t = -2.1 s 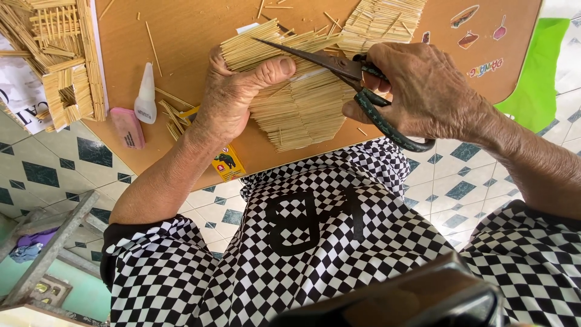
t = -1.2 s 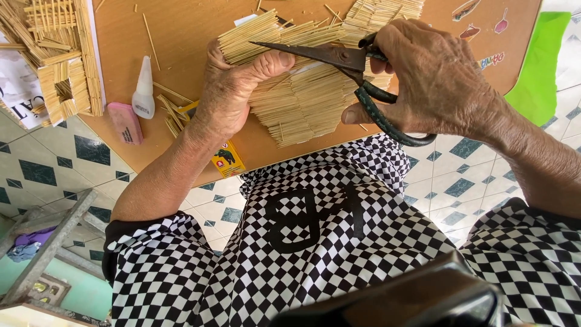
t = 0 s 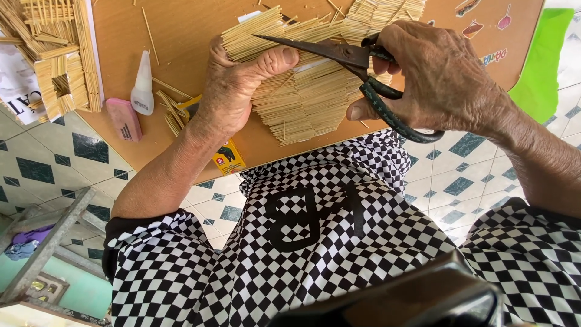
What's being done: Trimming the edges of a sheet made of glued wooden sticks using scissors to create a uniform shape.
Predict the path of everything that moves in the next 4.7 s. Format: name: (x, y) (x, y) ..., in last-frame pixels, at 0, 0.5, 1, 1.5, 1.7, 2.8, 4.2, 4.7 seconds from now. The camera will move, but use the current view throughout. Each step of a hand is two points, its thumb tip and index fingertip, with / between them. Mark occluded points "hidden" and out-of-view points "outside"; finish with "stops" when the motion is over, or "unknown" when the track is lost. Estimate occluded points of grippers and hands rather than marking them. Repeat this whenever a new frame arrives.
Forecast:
sheet of glued wooden sticks: (296, 82) (299, 81) (297, 76) (299, 72) (299, 70) (300, 74) stops
black-handled metal scissors: (356, 59) (356, 63) (354, 60) (360, 61) (362, 59) (356, 53) (354, 48) (348, 48)
left hand: (296, 56)/(292, 42) (297, 56)/(290, 38) (295, 48)/(287, 33) (299, 48)/(282, 43) (295, 34)/(280, 43) (298, 39)/(296, 25) (301, 49)/(291, 42) (296, 45)/(290, 35)
right hand: (351, 115)/(390, 72) (345, 104)/(391, 86) (355, 92)/(390, 88) (367, 86)/(398, 84) (365, 86)/(400, 83) (350, 111)/(388, 68) (346, 104)/(389, 70) (337, 95)/(385, 67)

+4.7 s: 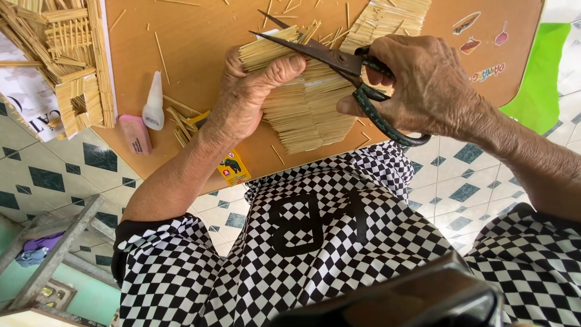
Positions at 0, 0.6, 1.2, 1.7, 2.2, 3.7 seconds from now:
left hand: (299, 65)/(294, 55) (298, 62)/(297, 52) (295, 62)/(267, 75) (297, 68)/(282, 68) (301, 65)/(290, 60) (299, 70)/(280, 64)
right hand: (339, 110)/(385, 83) (339, 115)/(380, 81) (370, 84)/(385, 92) (342, 116)/(382, 91) (340, 117)/(382, 88) (356, 89)/(383, 93)

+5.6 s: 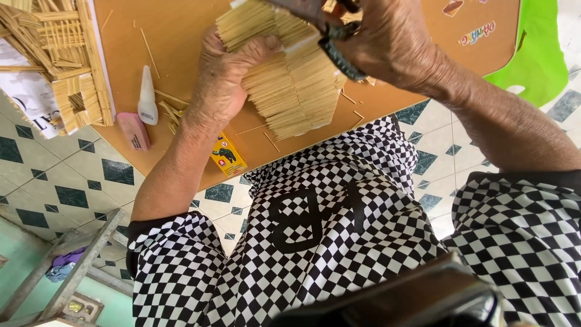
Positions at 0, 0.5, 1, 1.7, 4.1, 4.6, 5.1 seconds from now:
sheet of glued wooden sticks: (283, 65) (278, 56) (274, 42) (274, 45) hidden (160, 90) (161, 73)
black-handled metal scissors: hidden hidden (341, 26) (363, 21) hidden hidden hidden
left hand: (279, 46)/(270, 28) (255, 33)/(230, 22) (237, 24)/(245, 16) (246, 59)/outside unknown

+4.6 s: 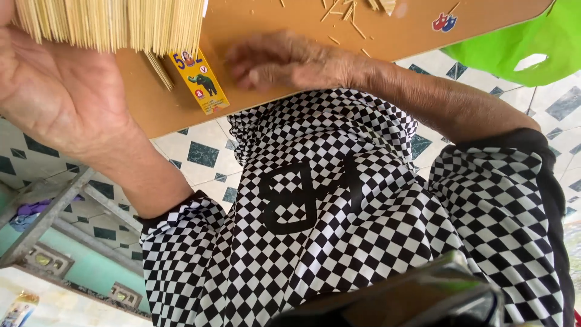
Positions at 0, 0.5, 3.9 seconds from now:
sheet of glued wooden sticks: (113, 14) outside outside
left hand: (3, 9)/outside outside (165, 10)/(153, 15)
right hand: (249, 73)/(229, 63) (381, 87)/(356, 82) unknown

